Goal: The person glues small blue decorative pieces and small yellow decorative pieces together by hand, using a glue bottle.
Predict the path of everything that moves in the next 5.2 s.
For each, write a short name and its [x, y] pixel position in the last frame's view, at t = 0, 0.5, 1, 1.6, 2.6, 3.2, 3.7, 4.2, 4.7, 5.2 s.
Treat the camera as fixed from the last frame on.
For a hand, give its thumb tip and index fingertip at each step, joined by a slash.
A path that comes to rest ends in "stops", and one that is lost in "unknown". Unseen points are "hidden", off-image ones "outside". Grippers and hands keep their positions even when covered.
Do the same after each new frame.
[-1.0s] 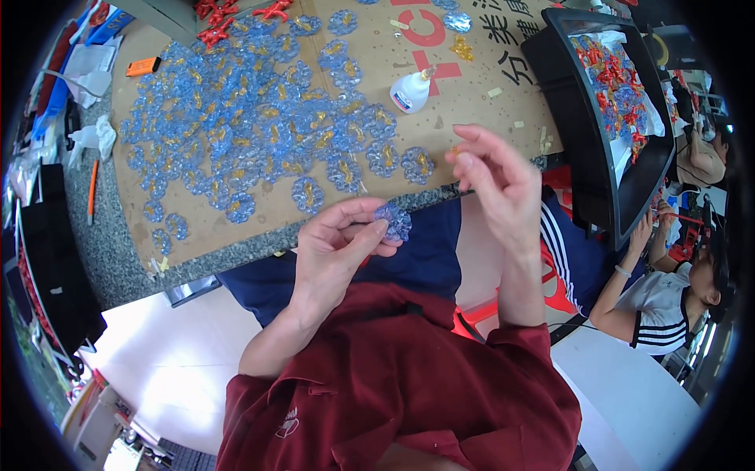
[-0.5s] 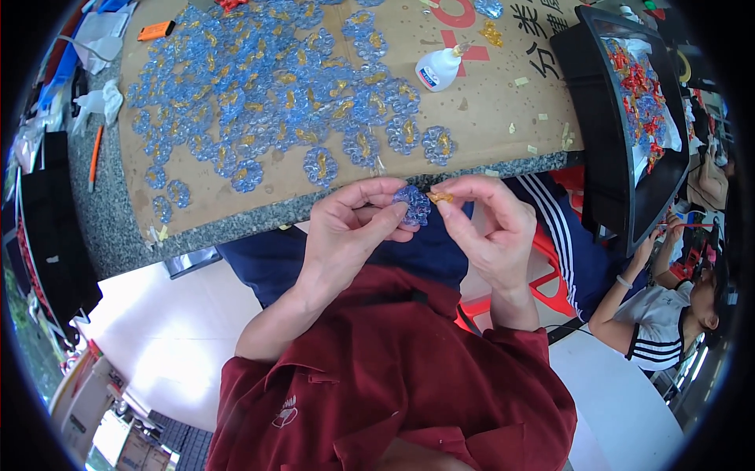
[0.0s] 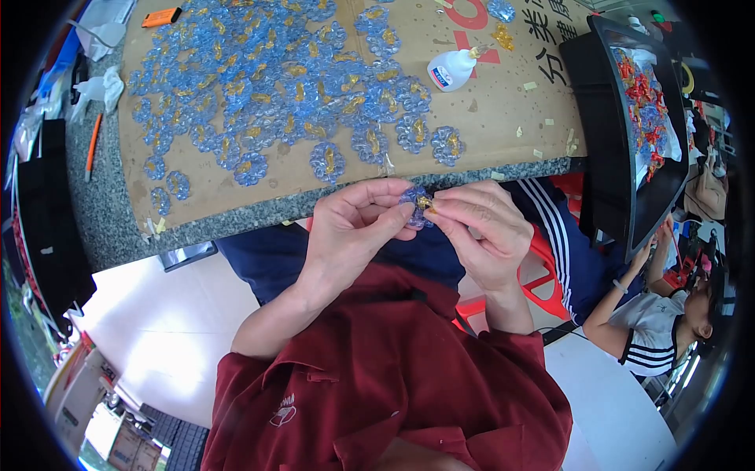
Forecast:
translucent blue flower-shaped piece: [416, 207] [416, 200] [415, 195] [412, 196] [413, 196] [412, 196] [418, 197] [418, 197] [429, 198] [420, 197]
small yellow decorative piece: [425, 204] [421, 204] [418, 209] [448, 179] [418, 193] [418, 196] [424, 194] [421, 199] [437, 196] [425, 195]
right hand: [436, 212]/[441, 201] [433, 218]/[438, 205] [430, 220]/[435, 204] [456, 192]/[463, 175] [433, 213]/[437, 196] [437, 221]/[436, 199] [431, 206]/[442, 190] [428, 215]/[433, 198] [437, 210]/[448, 190] [430, 212]/[438, 193]

